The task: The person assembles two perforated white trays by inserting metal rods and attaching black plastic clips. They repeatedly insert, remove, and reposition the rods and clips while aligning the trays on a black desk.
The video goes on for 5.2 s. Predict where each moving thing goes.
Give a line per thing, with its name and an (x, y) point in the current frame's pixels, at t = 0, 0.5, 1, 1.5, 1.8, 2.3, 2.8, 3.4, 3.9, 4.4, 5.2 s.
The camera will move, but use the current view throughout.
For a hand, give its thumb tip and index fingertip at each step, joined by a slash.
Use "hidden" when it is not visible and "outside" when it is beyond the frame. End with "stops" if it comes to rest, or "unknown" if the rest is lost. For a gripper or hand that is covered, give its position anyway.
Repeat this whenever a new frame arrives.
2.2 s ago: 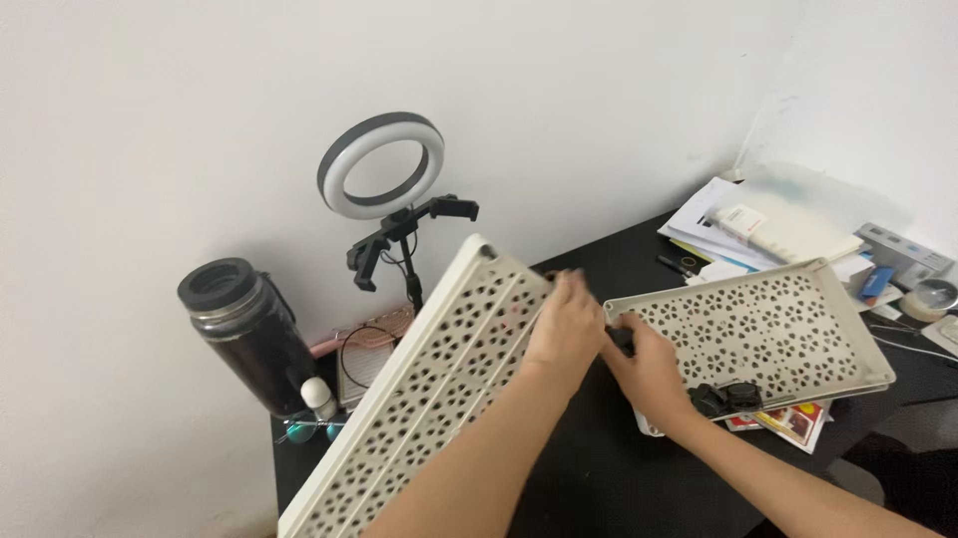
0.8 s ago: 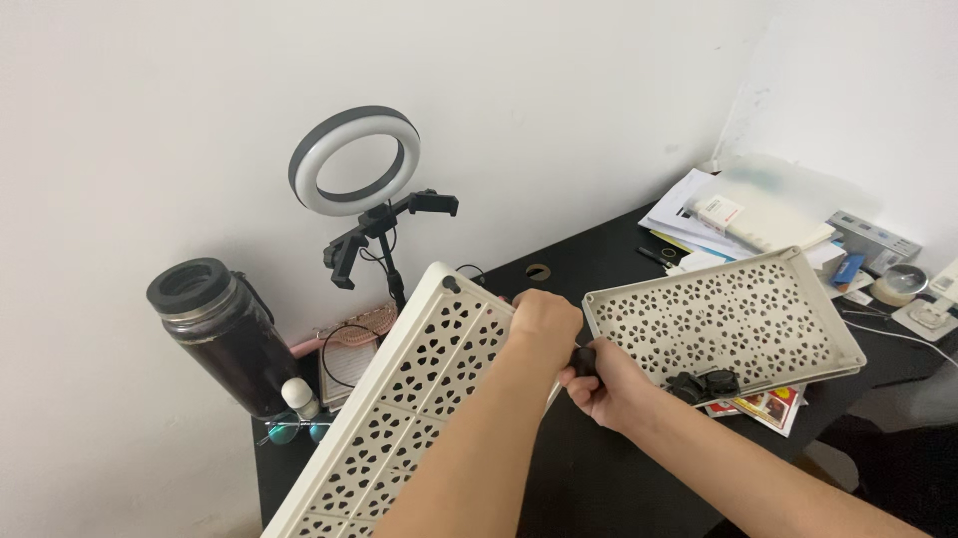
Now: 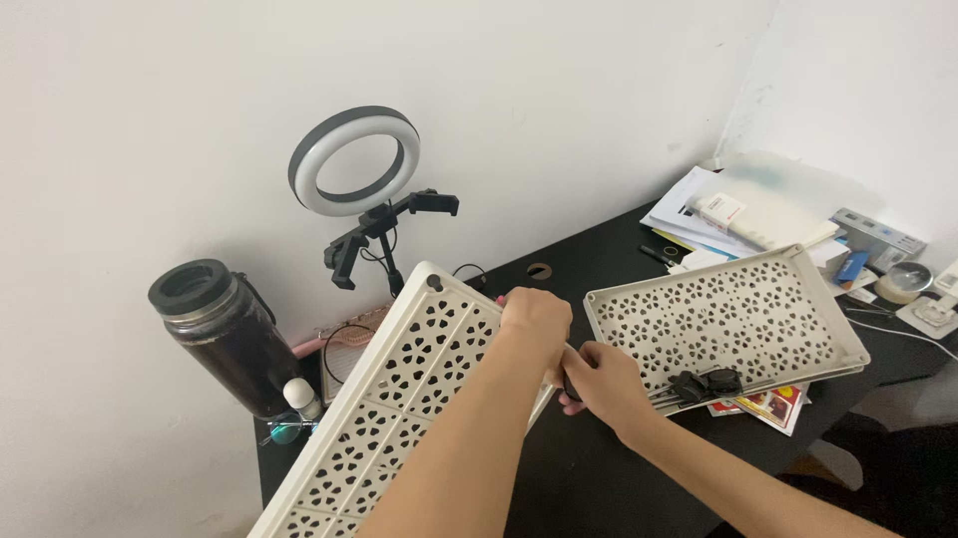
white perforated tray: (397, 426) (426, 437) (384, 433) (377, 429) (377, 430) (357, 433) (350, 417) (392, 406) (402, 411) (388, 433) (447, 414)
black caster wheel: (573, 380) (579, 383) (578, 373) (581, 373) (570, 374) (575, 396) (582, 352) (633, 393) (629, 377) (653, 383) (653, 383)
left hand: (547, 384)/(543, 342) (556, 400)/(548, 362) (549, 340)/(545, 322) (550, 340)/(544, 328) (541, 353)/(537, 329) (521, 334)/(515, 314) (511, 341)/(504, 320) (543, 359)/(534, 343) (549, 367)/(542, 351) (562, 369)/(561, 319) (517, 368)/(563, 312)
right hand: (566, 349)/(572, 381) (576, 353)/(567, 384) (581, 353)/(576, 363) (585, 359)/(580, 370) (566, 342)/(558, 371) (555, 382)/(574, 391) (567, 353)/(578, 345) (629, 406)/(627, 384) (629, 399)/(624, 364) (549, 395)/(547, 372) (586, 391)/(584, 359)

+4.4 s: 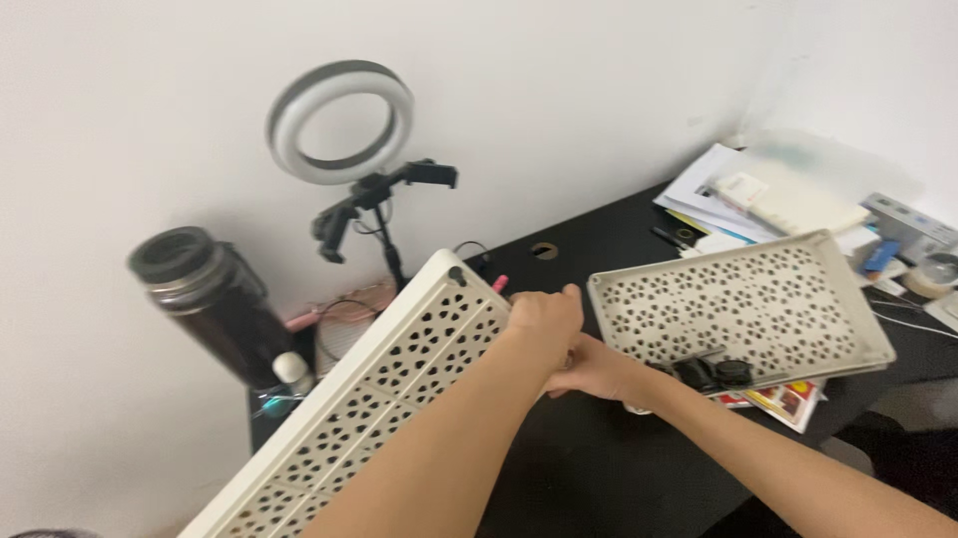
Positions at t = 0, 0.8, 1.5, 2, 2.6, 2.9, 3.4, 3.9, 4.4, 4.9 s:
white perforated tray: (367, 415) (427, 399) (555, 326) (587, 312) (574, 287) (613, 298) (626, 306) (614, 314) (562, 303) (546, 303)
black caster wheel: hidden hidden (398, 473) (425, 430) (481, 339) (505, 344) (523, 323) (558, 304) (644, 337) (698, 357)
left hand: (556, 356)/(557, 303) (503, 353)/(554, 294) (449, 356)/(403, 302) (465, 332)/(444, 352) (476, 267)/(472, 283) (509, 271)/(500, 284) (527, 282)/(521, 295) (510, 283)/(508, 302) (438, 262)/(437, 276) (410, 265)/(418, 280)
right hand: (539, 383)/(539, 359) (577, 381)/(579, 347) (701, 351)/(690, 340) (737, 348)/(714, 352) (708, 325)/(747, 298) (496, 379)/(511, 327) (499, 330)/(508, 303) (527, 313)/(534, 320) (749, 308)/(754, 321) (691, 359)/(696, 340)

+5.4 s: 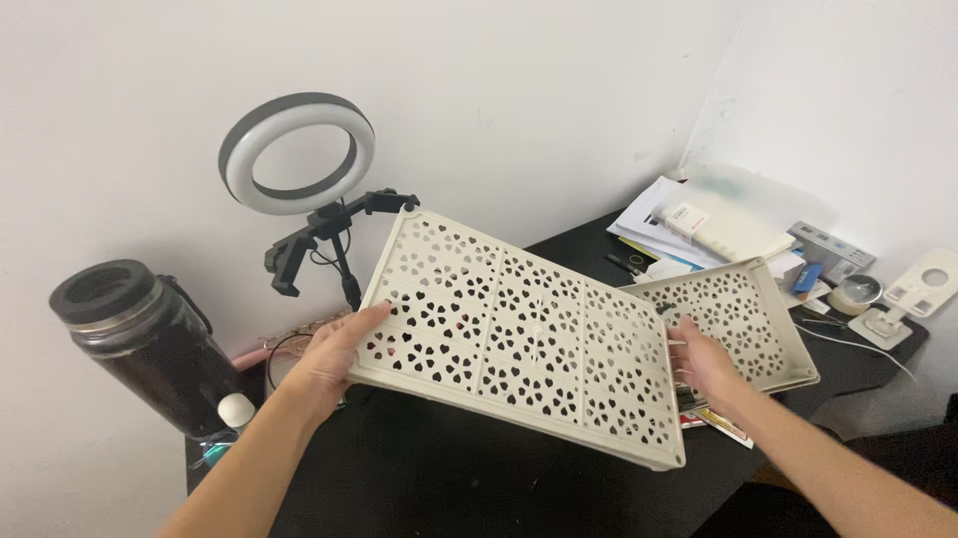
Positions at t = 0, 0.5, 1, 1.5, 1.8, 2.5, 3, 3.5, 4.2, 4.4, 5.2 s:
white perforated tray: (524, 338) (527, 317) (522, 379) (498, 413) (461, 478) (470, 497) (454, 507) (443, 524) (481, 463) stops
left hand: (382, 308)/(392, 325) (355, 358)/(349, 326) (295, 340)/(327, 333) (278, 418)/(266, 370) (250, 516)/(242, 456) outside/(265, 515) outside/(276, 514) outside/(325, 524) outside/(387, 500) (459, 532)/(459, 479) (610, 438)/(621, 404)
right hand: (678, 319)/(655, 337) (692, 331)/(689, 312) (696, 354)/(677, 362) (671, 372)/(657, 383) (609, 419)/(614, 420) (572, 442)/(577, 440) (551, 470)/(557, 451) (535, 503)/(524, 430) (568, 529)/(556, 449) (628, 529)/(609, 447) (740, 484)/(741, 427)

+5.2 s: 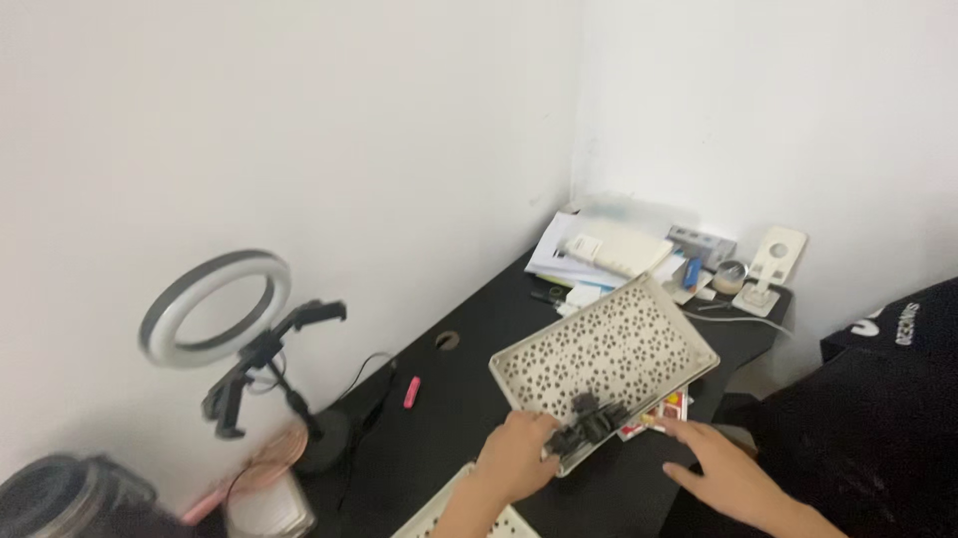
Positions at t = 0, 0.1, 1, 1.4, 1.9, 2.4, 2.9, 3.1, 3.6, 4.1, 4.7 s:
black caster wheel: (612, 414) (612, 414) (611, 402) (607, 395) (565, 394) (506, 459) outside outside outside outside outside
left hand: (551, 458)/(554, 425) (552, 453)/(555, 423) (551, 426)/(548, 415) (558, 425)/(552, 417) (568, 406)/(555, 397) (506, 464)/(502, 453) outside outside outside outside outside
right hand: (663, 468)/(654, 417) (665, 467)/(659, 418) (610, 423)/(601, 398) (597, 408)/(600, 394) (567, 386)/(562, 394) (509, 461)/(511, 451) outside outside outside outside outside

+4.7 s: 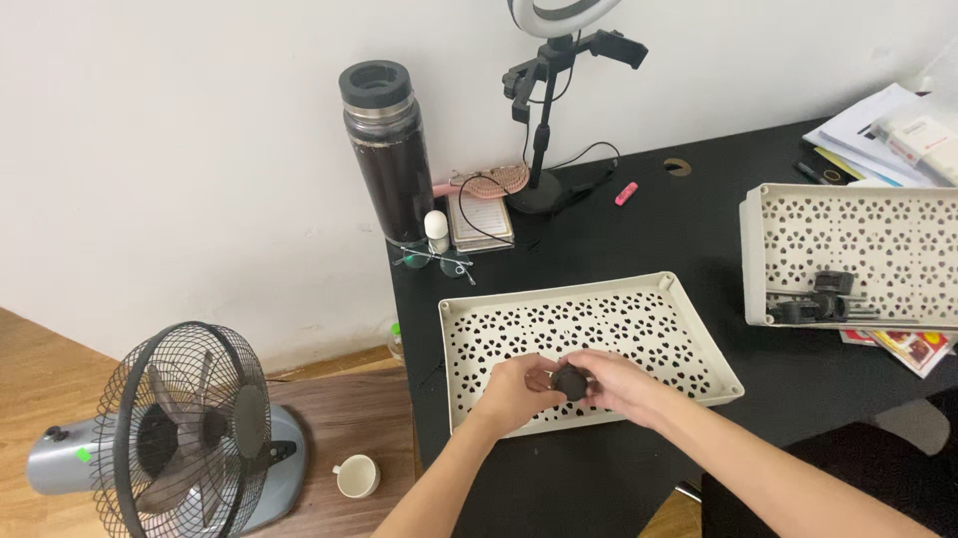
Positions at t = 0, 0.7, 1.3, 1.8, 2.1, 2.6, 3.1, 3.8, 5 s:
white perforated tray: (581, 353) (571, 367) (558, 363) (549, 346) (555, 352) (635, 314) (654, 305) (645, 284) (649, 276)
black caster wheel: (570, 381) (644, 375) (736, 376) (674, 384) (662, 375) (717, 353) (733, 319) (607, 295) (558, 322)
left hand: (561, 401)/(556, 373) (606, 457)/(590, 409) (626, 398)/(626, 376) (633, 347)/(626, 339) (631, 364)/(636, 348) (606, 373)/(593, 358) (606, 304)/(568, 309) (590, 259)/(559, 272) (576, 257)/(561, 274)
right hand: (571, 356)/(560, 371) (630, 356)/(636, 367) (740, 346)/(726, 353) (684, 328)/(661, 376) (648, 325)/(649, 368) (710, 311)/(711, 343) (719, 280)/(727, 318) (585, 300)/(589, 292) (540, 322)/(553, 317)

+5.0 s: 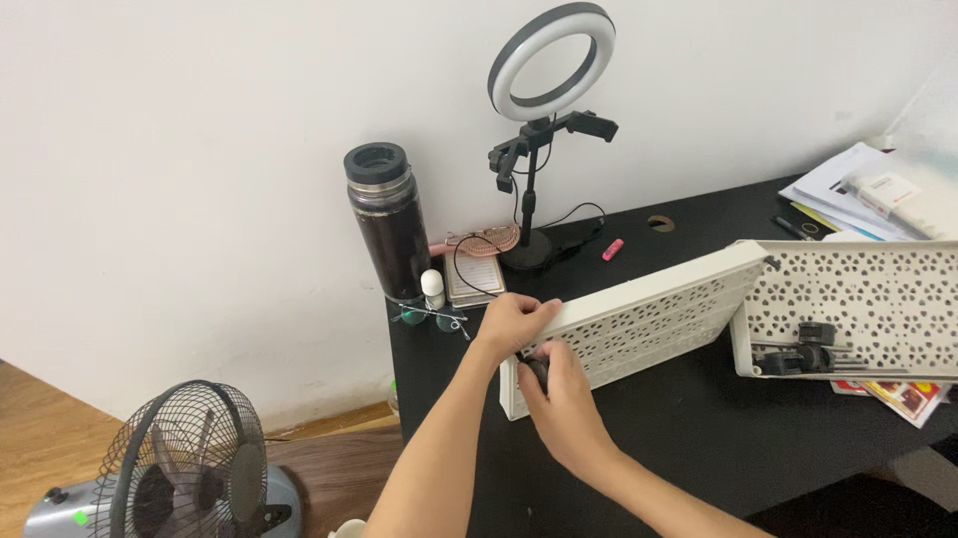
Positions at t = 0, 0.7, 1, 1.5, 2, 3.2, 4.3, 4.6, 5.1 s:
black caster wheel: (537, 369) (540, 366) (532, 369) (530, 379) (528, 366) (515, 367) (521, 346) (522, 349) (513, 393)
left hand: (556, 306)/(545, 321) (556, 304)/(546, 318) (556, 304)/(546, 321) (558, 302)/(548, 318) (556, 301)/(549, 315) (550, 299)/(543, 313) (541, 300)/(551, 309) (535, 299)/(545, 310) (581, 336)/(555, 331)
right hand: (520, 369)/(534, 364) (523, 364)/(539, 355) (514, 366)/(532, 361) (515, 376)/(531, 372) (511, 362)/(527, 362) (505, 394)/(516, 345) (497, 349)/(508, 362) (519, 333)/(507, 367) (541, 346)/(529, 372)

